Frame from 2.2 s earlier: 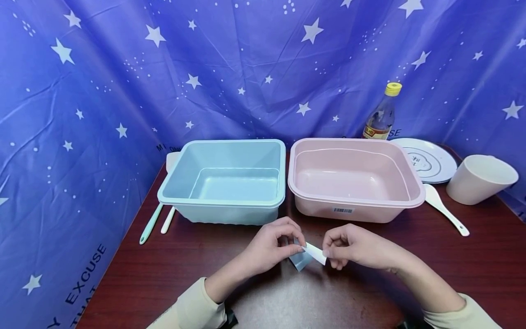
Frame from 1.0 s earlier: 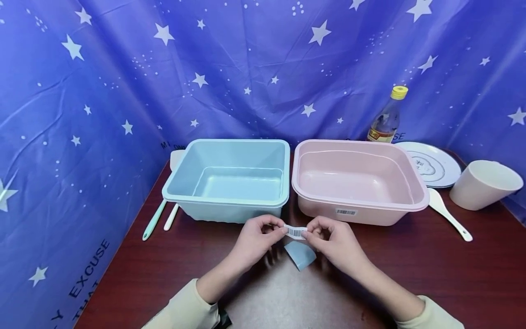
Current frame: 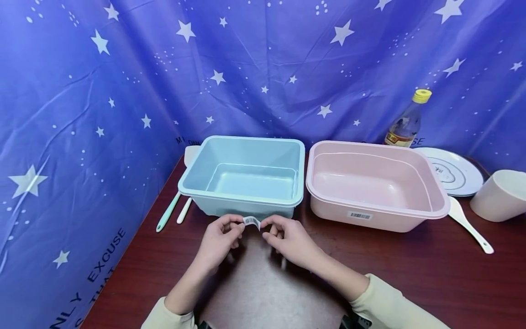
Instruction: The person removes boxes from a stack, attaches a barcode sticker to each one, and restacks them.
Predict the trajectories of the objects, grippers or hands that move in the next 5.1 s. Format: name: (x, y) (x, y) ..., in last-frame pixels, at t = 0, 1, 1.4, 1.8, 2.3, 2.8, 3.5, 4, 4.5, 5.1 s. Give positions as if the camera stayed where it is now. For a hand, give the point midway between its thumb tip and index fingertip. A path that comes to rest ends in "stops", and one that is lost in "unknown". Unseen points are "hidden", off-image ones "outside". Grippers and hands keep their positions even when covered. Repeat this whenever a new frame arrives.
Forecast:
white barcode sticker: (251, 221) (240, 212) stops
left hand: (248, 226) (238, 218) (237, 216) (235, 216) (229, 214) (223, 213) (274, 221) (330, 220) (339, 212) (337, 195)
right hand: (265, 234) (253, 226) (257, 223) (257, 223) (257, 224) (264, 222) (309, 241) (347, 229) (399, 200) (433, 189)

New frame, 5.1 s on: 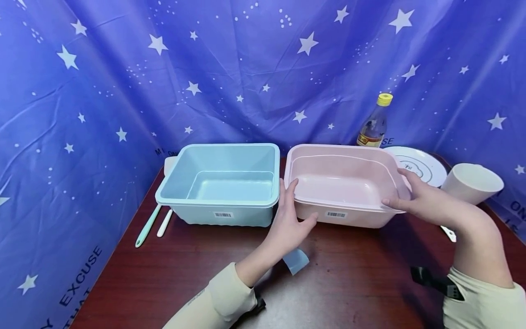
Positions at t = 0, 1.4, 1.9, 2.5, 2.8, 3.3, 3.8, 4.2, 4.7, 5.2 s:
pink plastic box: (347, 185) (358, 188) (372, 180) (371, 159) (360, 149) (328, 147) (301, 147) (279, 145) (253, 144) (234, 144)
left hand: (311, 196) (307, 193) (310, 189) (297, 174) (283, 165) (256, 156) (235, 153) (215, 152) (193, 151) (175, 151)

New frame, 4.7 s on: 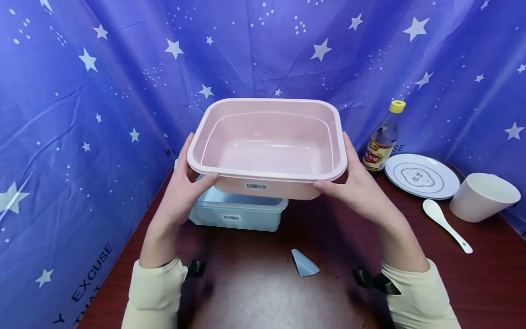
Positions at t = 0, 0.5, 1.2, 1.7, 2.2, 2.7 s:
pink plastic box: (267, 147) (248, 146) (229, 151) (227, 161) (228, 171) (232, 176)
left hand: (207, 152) (189, 152) (171, 155) (178, 163) (183, 176) (188, 186)
right hand: (328, 154) (308, 153) (288, 159) (282, 166) (277, 176) (279, 183)

